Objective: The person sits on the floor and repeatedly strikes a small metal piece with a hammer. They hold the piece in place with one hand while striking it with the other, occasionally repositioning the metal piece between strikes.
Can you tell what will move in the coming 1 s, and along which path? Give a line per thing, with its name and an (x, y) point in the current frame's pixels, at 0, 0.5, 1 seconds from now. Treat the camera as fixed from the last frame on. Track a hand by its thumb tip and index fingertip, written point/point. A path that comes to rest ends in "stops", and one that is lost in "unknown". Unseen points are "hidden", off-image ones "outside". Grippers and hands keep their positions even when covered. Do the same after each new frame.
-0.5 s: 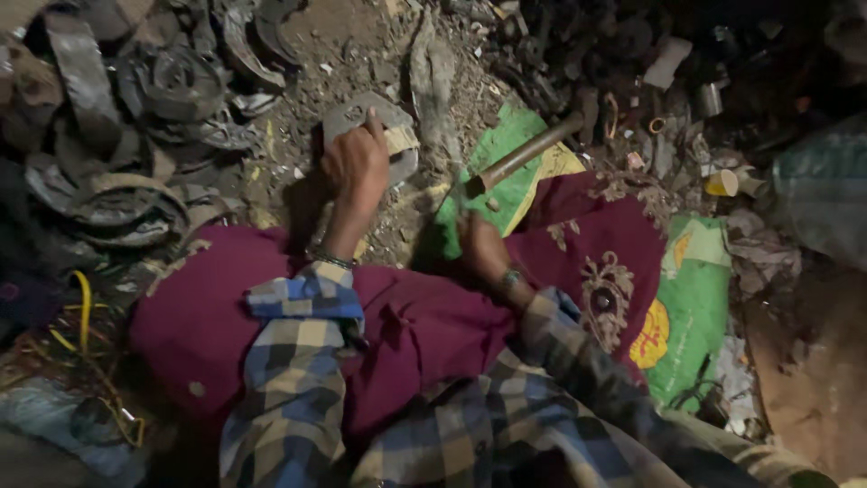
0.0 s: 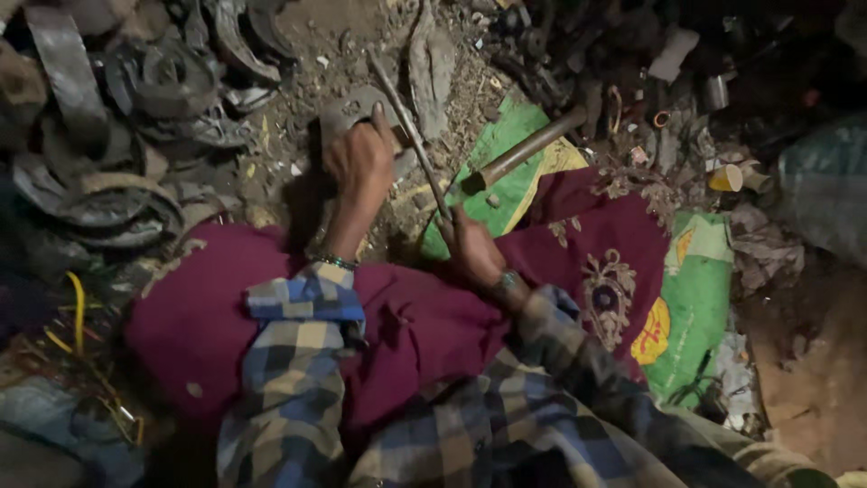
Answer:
long thin metal striking rod: (410, 136) (422, 129) (458, 134)
right hand: (445, 224)/(453, 204) (451, 218)/(459, 208) (463, 212)/(469, 206)

